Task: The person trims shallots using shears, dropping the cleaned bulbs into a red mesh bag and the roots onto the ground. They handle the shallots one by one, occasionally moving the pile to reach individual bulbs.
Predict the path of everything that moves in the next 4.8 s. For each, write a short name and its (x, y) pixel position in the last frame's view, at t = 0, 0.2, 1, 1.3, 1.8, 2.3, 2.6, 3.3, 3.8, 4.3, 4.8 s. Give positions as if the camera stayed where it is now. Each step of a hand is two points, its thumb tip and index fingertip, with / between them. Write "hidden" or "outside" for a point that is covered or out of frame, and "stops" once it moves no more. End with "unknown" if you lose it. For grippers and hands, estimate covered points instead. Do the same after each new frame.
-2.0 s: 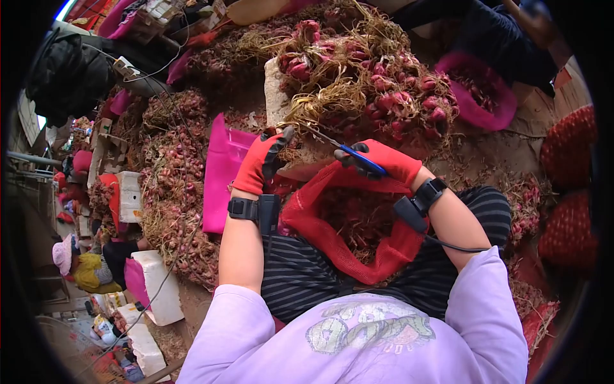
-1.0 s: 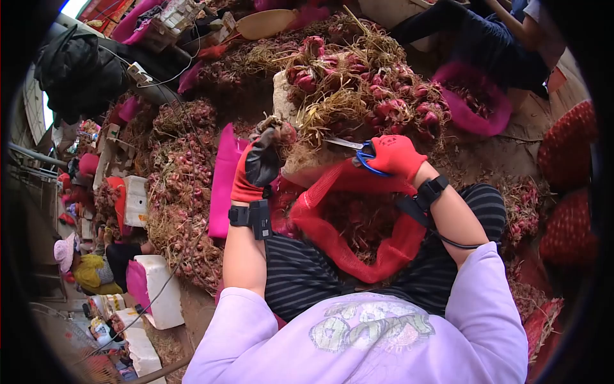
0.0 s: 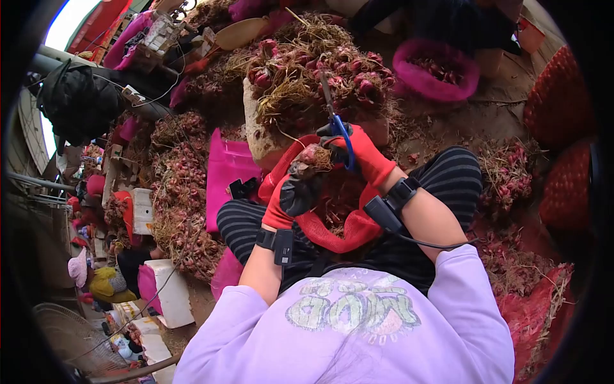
blue-handled scissors: (336, 121) (328, 124) (321, 158) (329, 176) (336, 205) (341, 214) (344, 212) (345, 209) (344, 215) (348, 198) (331, 176)
red shallot with dry roots: (312, 156) (312, 155) (313, 194) (293, 190) (303, 199) (310, 200) (300, 198) (300, 197) (299, 199) (304, 201) (315, 198)
left hand: (297, 163)/(317, 156) (302, 156)/(323, 148) (296, 183)/(315, 181) (279, 186)/(287, 196) (291, 194)/(304, 191) (299, 204)/(307, 195) (290, 200)/(297, 188) (288, 200)/(296, 187) (288, 208)/(293, 186) (314, 207)/(299, 181) (304, 201)/(305, 187)
right hand: (324, 139)/(320, 132) (324, 143)/(324, 141) (320, 177)/(318, 178) (327, 192)/(329, 181) (339, 220)/(344, 202) (339, 230)/(341, 216) (342, 227)/(353, 208) (340, 226)/(349, 211) (347, 228)/(355, 211) (340, 216)/(343, 210) (322, 195)/(323, 192)

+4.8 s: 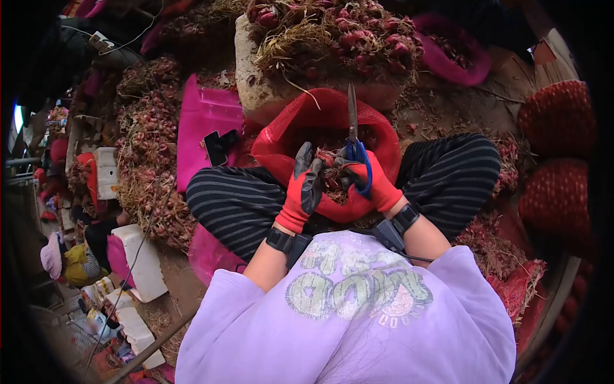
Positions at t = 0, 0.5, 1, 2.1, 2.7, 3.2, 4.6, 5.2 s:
blue-handled scissors: (353, 140) (355, 163) (353, 179) (361, 172) (351, 144) (352, 147) (350, 151) (366, 125)
red shallot with dry roots: (328, 163) (300, 158) (304, 155) (310, 156) (327, 164) (332, 172) stops
left hand: (314, 166)/(314, 148) (285, 152)/(305, 152) (289, 153)/(312, 150) (294, 152)/(314, 152) (328, 171)/(331, 164) (334, 176)/(332, 164) (317, 159)/(338, 157) (307, 157)/(332, 161)
right hand: (341, 161)/(340, 158) (350, 182)/(355, 169) (356, 197)/(364, 180) (355, 187)/(358, 184) (345, 160)/(343, 157) (344, 160)/(340, 155) (343, 163)/(337, 156) (358, 144)/(351, 126)

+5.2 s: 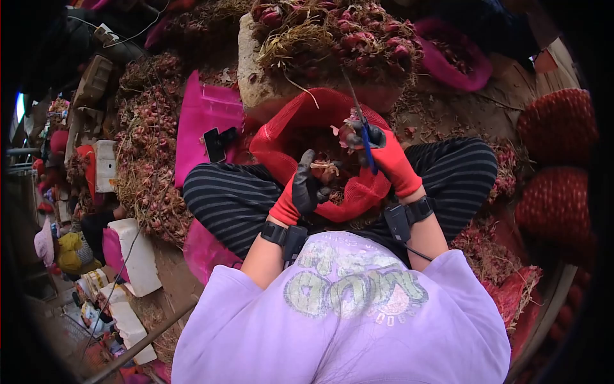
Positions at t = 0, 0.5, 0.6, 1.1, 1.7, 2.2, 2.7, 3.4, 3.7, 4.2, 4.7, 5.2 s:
blue-handled scissors: (364, 125) (376, 130) (376, 123) (349, 145) (328, 166) (360, 137) (330, 160) (319, 171) (339, 151) (354, 138) (341, 147) (332, 149)
red shallot with dry roots: (325, 173) (329, 175) (326, 166) (321, 172) (321, 178) (323, 173) (319, 164) (319, 179) (324, 178) (312, 159) (320, 171) (318, 169)
left hand: (304, 154)/(329, 160) (316, 164)/(329, 156) (320, 165)/(321, 145) (327, 179)/(330, 161) (327, 182)/(329, 166) (313, 163)/(326, 163) (323, 168)/(323, 153) (323, 178)/(326, 169) (328, 179)/(331, 171) (307, 156)/(314, 152) (313, 169)/(326, 168) (312, 165)/(324, 163)
right hand: (355, 143)/(348, 125) (362, 143)/(356, 136) (363, 138)/(355, 133) (338, 161)/(339, 150) (335, 173)/(330, 157) (344, 161)/(343, 143) (332, 171)/(334, 165) (337, 178)/(329, 164) (339, 167)/(337, 166) (353, 150)/(354, 150) (335, 158)/(330, 154) (329, 169)/(326, 157)

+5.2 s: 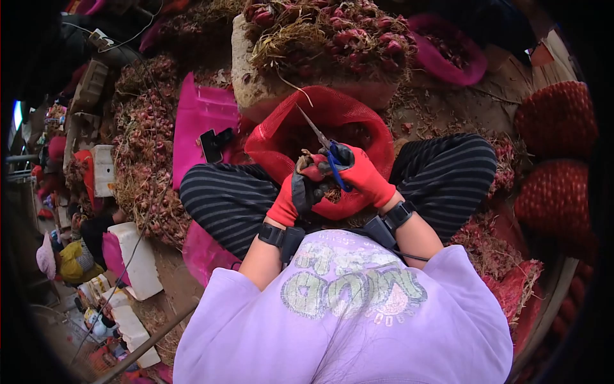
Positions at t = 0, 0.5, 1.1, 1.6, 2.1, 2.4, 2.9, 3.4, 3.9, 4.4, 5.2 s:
blue-handled scissors: (327, 147) (334, 140) (345, 134) (349, 140) (344, 142) (339, 151) (337, 151) (382, 89) (337, 85) (302, 95) (357, 92)
red shallot with dry roots: (314, 167) (309, 159) (319, 161) (318, 169) (160, 221) (188, 246) hidden hidden hidden hidden hidden
red shallot with dry stem: hidden hidden hidden hidden hidden hidden hidden hidden (278, 89) (255, 104) (288, 122)
left hand: (307, 164)/(319, 161) (293, 154)/(310, 154) (303, 161)/(314, 147) (313, 173)/(311, 148) (150, 237)/(156, 219) (179, 252)/(183, 245) (157, 186)/(158, 174) (316, 62)/(299, 56) (279, 86)/(281, 85) (265, 101)/(259, 93) (288, 126)/(289, 110)
right hand: (324, 166)/(321, 155) (330, 157)/(328, 145) (342, 151)/(337, 136) (343, 159)/(334, 152) (341, 156)/(342, 142) (334, 165)/(340, 150) (347, 169)/(353, 145) (389, 102)/(399, 93) (338, 91)/(330, 97) (303, 99)/(315, 114) (357, 106)/(354, 111)

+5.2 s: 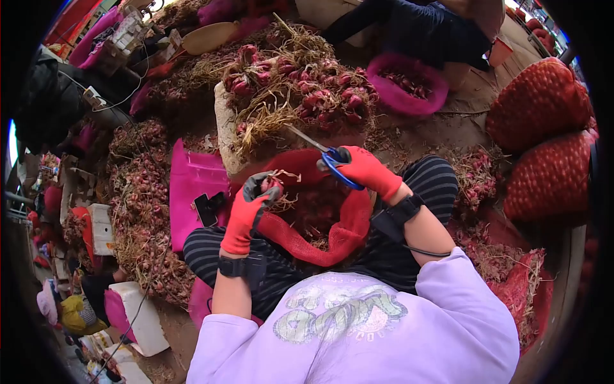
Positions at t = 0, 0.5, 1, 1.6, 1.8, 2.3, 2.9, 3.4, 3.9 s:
blue-handled scissors: (325, 152) (332, 219) (333, 213) (306, 189) (306, 187) (307, 180) (326, 156) (317, 169) (305, 180)
red shallot with dry stem: (272, 186) (292, 196) (293, 203) (300, 202) (301, 198) (302, 194) (308, 172) (307, 181) (301, 191)
left hand: (272, 189)/(271, 175) (290, 195)/(293, 187) (288, 197)/(292, 199) (298, 196)/(302, 202) (294, 195)/(293, 194) (294, 195)/(293, 192) (299, 186)/(291, 173) (302, 191)/(298, 180) (300, 194)/(298, 183)
right hand: (326, 165)/(325, 169) (336, 227)/(332, 231) (335, 219)/(328, 224) (305, 205)/(305, 202) (307, 201)/(308, 199) (307, 197)/(304, 194) (328, 171)/(318, 171) (312, 184)/(310, 177) (307, 196)/(308, 178)

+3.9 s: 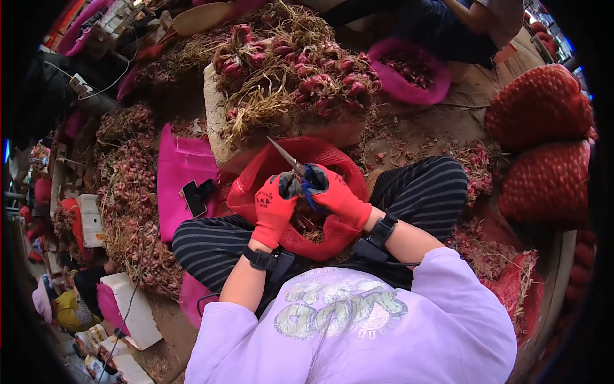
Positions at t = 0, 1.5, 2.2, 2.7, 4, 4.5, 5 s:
blue-handled scissors: (300, 172) (320, 159) (328, 143) (316, 156) (314, 183) (327, 173) (323, 185)
red shallot with dry stem: (296, 184) (307, 178) (311, 168) (302, 184) (270, 173) stops
left hand: (295, 187)/(293, 175) (299, 202)/(296, 186) (289, 184)/(291, 172) (296, 187)/(299, 183) (255, 170)/(270, 170) (273, 175)/(277, 164) (266, 175)/(271, 161)
right hand: (303, 190)/(304, 169) (319, 171)/(313, 175) (331, 161)/(320, 153) (314, 172)/(310, 166) (317, 198)/(320, 181) (322, 189)/(324, 186) (324, 201)/(331, 182)

